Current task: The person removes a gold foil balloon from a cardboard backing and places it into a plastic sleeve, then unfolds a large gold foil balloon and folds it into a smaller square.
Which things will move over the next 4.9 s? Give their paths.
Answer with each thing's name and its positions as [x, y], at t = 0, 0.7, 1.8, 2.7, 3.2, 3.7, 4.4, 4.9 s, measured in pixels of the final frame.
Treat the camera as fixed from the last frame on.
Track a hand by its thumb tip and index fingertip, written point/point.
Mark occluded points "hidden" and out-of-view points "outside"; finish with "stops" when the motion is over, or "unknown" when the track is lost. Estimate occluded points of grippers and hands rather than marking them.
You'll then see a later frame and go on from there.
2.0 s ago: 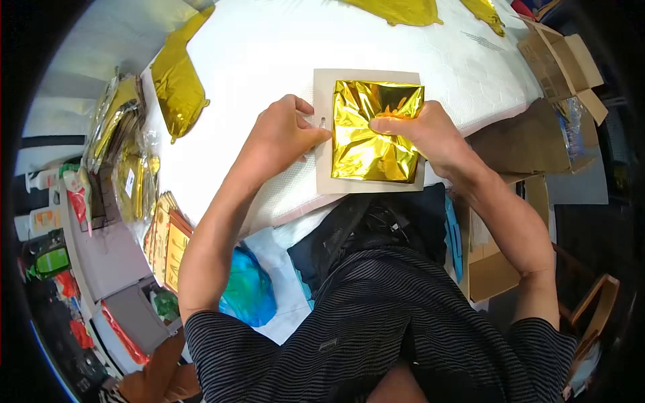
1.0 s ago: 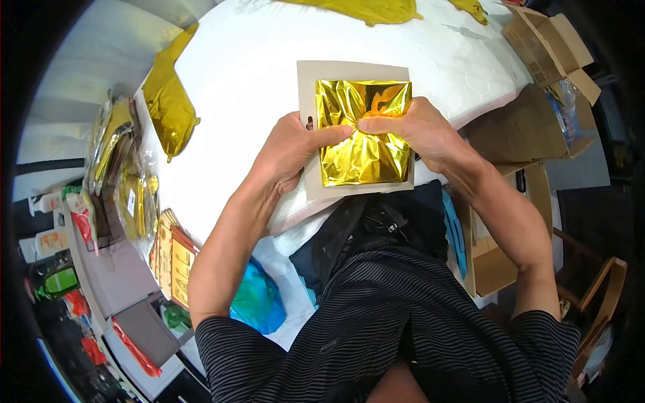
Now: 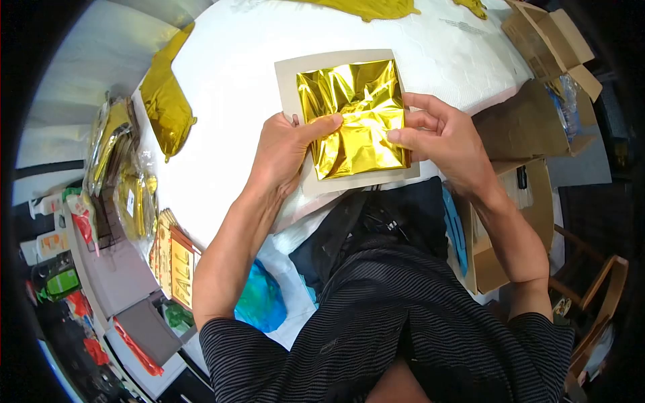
folded gold foil balloon: [354, 119] [375, 126] [452, 151] [481, 158] [509, 165] [511, 168] [527, 155] [492, 115]
cardboard backing card: [347, 121] [369, 122] [453, 144] [480, 151] [508, 158] [511, 162] [525, 145] [486, 106]
clear plastic sleeve with printed warning: [468, 41] [468, 41] [468, 41] [468, 41] [477, 60] [477, 59] [484, 62] [327, 114]
left hand: [341, 117]/[337, 111] [361, 125]/[355, 119] [442, 144]/[435, 142] [470, 68]/[466, 44] [478, 81]/[473, 64] [481, 73]/[478, 72] [487, 80]/[490, 77] [346, 136]/[348, 131]
right hand: [393, 134]/[396, 100] [428, 131]/[430, 107] [457, 153]/[454, 136] [486, 162]/[486, 144] [513, 168]/[514, 155] [517, 171]/[517, 159] [532, 160]/[532, 146] [499, 122]/[501, 109]

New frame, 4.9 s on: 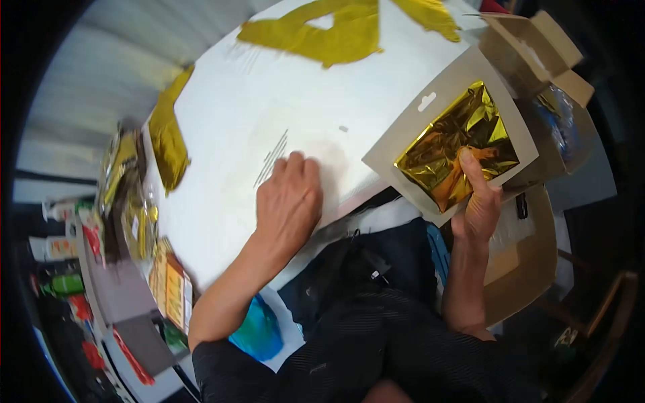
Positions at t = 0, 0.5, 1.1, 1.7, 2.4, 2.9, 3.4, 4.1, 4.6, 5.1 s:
folded gold foil balloon: [459, 147] [403, 171] [387, 192] [391, 187] [402, 189] [393, 195] [393, 196] [390, 195] [389, 195] [381, 195]
cardboard backing card: [451, 138] [407, 164] [382, 186] [388, 183] [400, 186] [387, 191] [385, 192] [383, 192] [382, 192] [374, 193]
clear plastic sleeve with printed warning: [292, 161] [294, 168] [302, 158] [296, 161] [321, 150] [314, 159] [316, 154] [314, 154] [315, 155] [305, 158]
left hand: [304, 183]/[306, 178] [327, 173]/[326, 152] [343, 135]/[334, 133] [333, 185]/[335, 166] [354, 195]/[353, 191] [375, 178]/[375, 160] [376, 189]/[373, 165] [368, 181]/[365, 171] [364, 183]/[362, 175] [357, 186]/[355, 175]
right hand: [465, 154]/[470, 139] [408, 179]/[416, 164] [393, 194]/[395, 182] [393, 192]/[397, 179] [399, 192]/[404, 179] [387, 199]/[392, 186] [389, 199]/[391, 187] [383, 200]/[388, 185] [382, 199]/[389, 185] [375, 199]/[381, 184]

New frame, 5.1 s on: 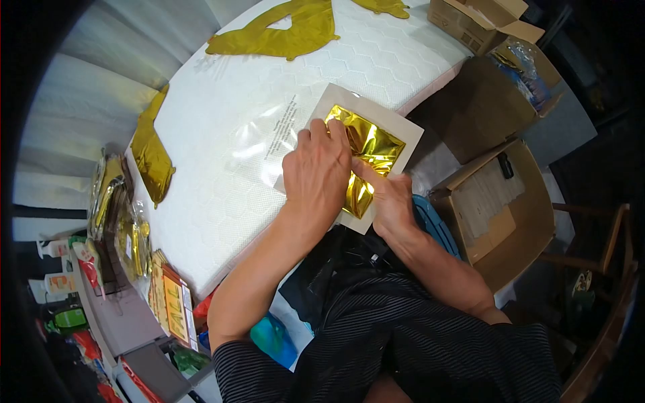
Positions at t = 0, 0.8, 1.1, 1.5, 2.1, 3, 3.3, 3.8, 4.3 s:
folded gold foil balloon: [360, 158] [349, 159] [339, 164] [330, 163] [325, 169] [326, 154] [322, 158] [321, 164] [315, 174]
cardboard backing card: [353, 157] [344, 162] [336, 166] [327, 165] [322, 170] [325, 156] [320, 160] [320, 164] [315, 172]
left hand: [335, 153]/[330, 141] [329, 142]/[331, 129] [321, 149]/[319, 142] [313, 152]/[311, 142] [315, 143]/[310, 135] [296, 169]/[296, 153] [308, 157]/[304, 145] [325, 157]/[332, 135] [325, 143]/[321, 137]
right hand: [354, 161]/[358, 150] [366, 182]/[362, 190] [351, 194]/[351, 207] [342, 194]/[340, 206] [339, 197]/[340, 211] [339, 189]/[337, 200] [335, 191]/[333, 203] [337, 195]/[335, 207] [331, 203]/[334, 217]

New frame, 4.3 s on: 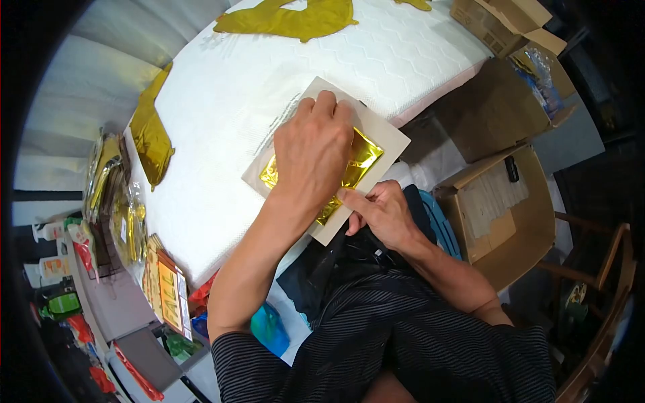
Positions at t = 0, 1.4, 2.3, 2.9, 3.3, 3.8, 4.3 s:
folded gold foil balloon: [324, 163] [337, 142] [333, 148] [332, 144] [330, 141] [326, 138] [321, 140]
cardboard backing card: [324, 161] [339, 144] [336, 150] [334, 146] [332, 143] [329, 140] [324, 141]
clear plastic sleeve with printed warning: [288, 126] [304, 116] [311, 122] [315, 126] [314, 123] [317, 124] [325, 138]
left hand: [339, 131]/[335, 125] [327, 164]/[323, 157] [344, 158]/[340, 141] [355, 202]/[356, 168] [354, 194]/[359, 162] [353, 191]/[357, 163] [340, 189]/[354, 165]
right hand: [340, 195]/[341, 210] [352, 178]/[350, 199] [354, 186]/[345, 200] [366, 169]/[355, 166] [361, 164]/[353, 151] [357, 166]/[347, 161] [361, 181]/[350, 183]

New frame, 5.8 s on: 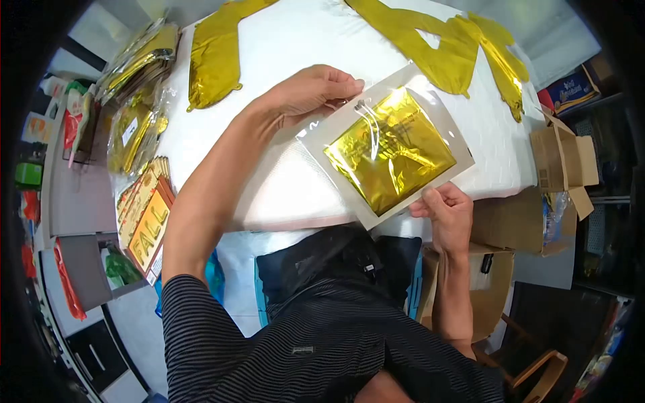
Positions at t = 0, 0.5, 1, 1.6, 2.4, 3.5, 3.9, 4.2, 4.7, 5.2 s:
folded gold foil balloon: [389, 150] [383, 142] [375, 148] [373, 152] [322, 137] [327, 146] stops
cardboard backing card: [387, 147] [384, 139] [375, 145] [371, 146] [324, 133] [328, 144] stops
clear plastic sleeve with printed warning: [386, 147] [384, 141] [376, 146] [374, 151] [328, 140] [332, 153] stops
thin clear straw: hidden hidden hidden hidden hidden hidden [416, 124] [416, 191] [406, 170] [389, 160]
left hand: [366, 86]/[362, 103] [352, 88]/[351, 85] [362, 81]/[367, 95] [333, 76]/[349, 89] [323, 72]/[310, 78] [285, 102]/[294, 96] [290, 100]/[304, 91] [305, 107]/[327, 97] [295, 113]/[327, 100] [302, 112]/[326, 101]
right hand: [426, 187]/[421, 193] [418, 176]/[415, 184] [414, 177]/[414, 186] [414, 189]/[412, 192] [407, 166]/[402, 170] [362, 31]/[364, 32] [428, 132]/[426, 130] [427, 192]/[427, 187] [417, 178]/[422, 173] [400, 176]/[404, 164]

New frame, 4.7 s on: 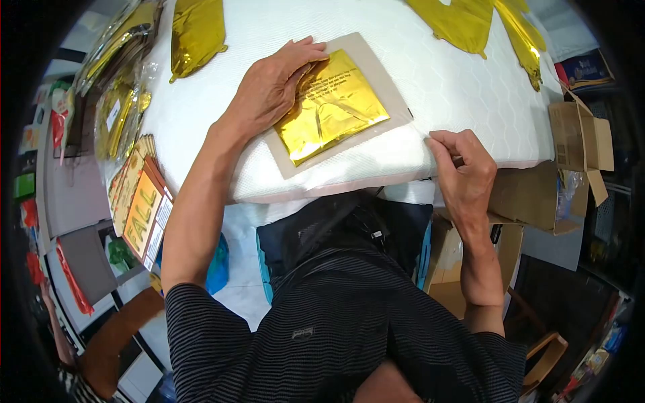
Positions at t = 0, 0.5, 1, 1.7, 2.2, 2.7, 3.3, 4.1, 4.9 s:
folded gold foil balloon: [329, 105] [329, 105] [329, 105] [329, 105] [329, 105] [329, 105] [329, 105] [329, 105] [325, 122]
cardboard backing card: [331, 103] [331, 103] [331, 103] [331, 103] [331, 103] [331, 103] [331, 103] [331, 103] [323, 119]
clear plastic sleeve with printed warning: [335, 112] [335, 112] [335, 112] [335, 112] [335, 112] [335, 112] [335, 112] [335, 112] [326, 127]
thin clear straw: [419, 132] [400, 120] [390, 107] hidden hidden hidden hidden hidden hidden
left hand: [288, 70]/[325, 53] [296, 69]/[324, 54] [288, 73]/[324, 54] [371, 136]/[392, 101] [371, 137]/[392, 102] [370, 139]/[391, 103] [370, 139]/[391, 101] [290, 40]/[331, 22] [308, 188]/[312, 181]
right hand: [432, 141]/[437, 136] [412, 139]/[417, 125] [405, 122]/[404, 113] [442, 156]/[426, 155] [416, 140]/[412, 133] [412, 148]/[418, 144] [408, 141]/[413, 132] [501, 230]/[501, 215] [408, 167]/[405, 146]

